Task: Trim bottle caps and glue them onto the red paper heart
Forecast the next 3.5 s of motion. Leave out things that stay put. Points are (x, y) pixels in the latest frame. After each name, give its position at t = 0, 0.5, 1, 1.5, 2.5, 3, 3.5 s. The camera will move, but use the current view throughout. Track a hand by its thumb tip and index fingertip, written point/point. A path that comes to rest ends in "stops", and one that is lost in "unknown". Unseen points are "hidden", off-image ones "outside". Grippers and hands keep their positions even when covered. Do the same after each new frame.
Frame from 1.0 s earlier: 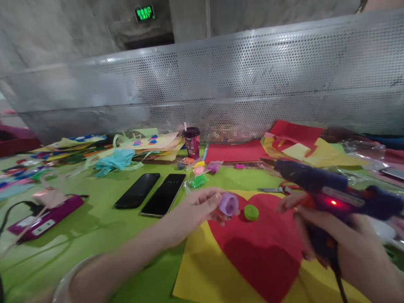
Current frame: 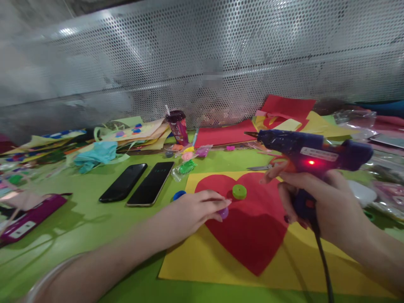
blue hot glue gun: (309, 157) (308, 159) (305, 159) (305, 161) (309, 162) (293, 154) (284, 153)
left hand: (213, 209)/(231, 211) (212, 210)/(232, 208) (193, 210)/(226, 210) (193, 201)/(225, 194) (191, 181)/(191, 172) (175, 149)/(173, 145) (159, 144)/(170, 142)
right hand: (278, 170)/(269, 182) (276, 171)/(267, 184) (276, 172)/(270, 188) (275, 173)/(267, 187) (275, 174)/(270, 185) (267, 172)/(284, 202) (265, 169)/(285, 206)

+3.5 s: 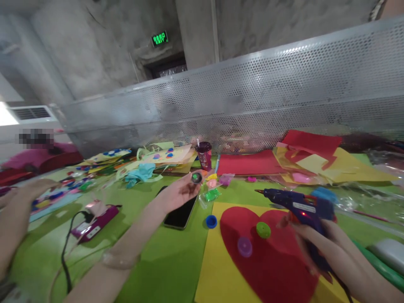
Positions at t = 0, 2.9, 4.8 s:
blue hot glue gun: (302, 209) (126, 200) (126, 200)
dark gray bottle cap: (196, 178) (227, 201) (139, 187)
left hand: (192, 175)/(200, 174) (221, 190)/(231, 196) (107, 169)/(148, 182)

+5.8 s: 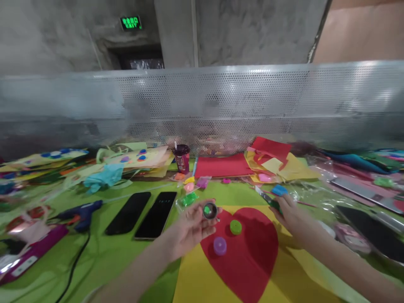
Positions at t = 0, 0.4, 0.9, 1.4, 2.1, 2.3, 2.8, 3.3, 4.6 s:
dark gray bottle cap: (210, 210) (218, 223) (228, 238) (228, 239) (215, 221) (219, 225) (225, 235) (225, 235) (202, 218)
green utility knife: (271, 201) (255, 207) (270, 222) stops
left hand: (204, 207)/(210, 202) (213, 225)/(217, 215) (232, 249)/(228, 232) (229, 231)/(231, 224) (213, 215)/(218, 211) (216, 221)/(221, 217) (230, 237)/(229, 233) (232, 236)/(230, 229) (198, 224)/(200, 209)
right hand: (271, 206)/(268, 207) (258, 209)/(255, 213) (235, 241)/(231, 244) (241, 239)/(235, 242) (257, 193)/(256, 194) (243, 216)/(237, 216) (235, 239)/(222, 234) (235, 236)/(224, 234) (255, 195)/(254, 196)

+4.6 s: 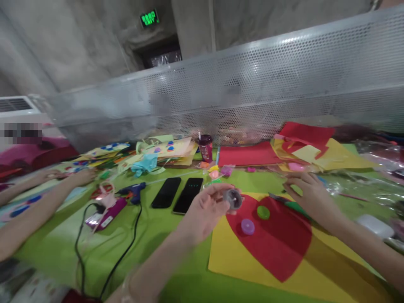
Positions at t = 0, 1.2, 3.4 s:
blue hot glue gun: (134, 191) (134, 191) (176, 114)
dark gray bottle cap: (233, 199) (208, 259) outside
left hand: (230, 203)/(230, 191) (200, 256)/(212, 260) outside/(152, 288)
right hand: (286, 184)/(283, 186) (219, 251)/(213, 256) (166, 129)/(164, 144)

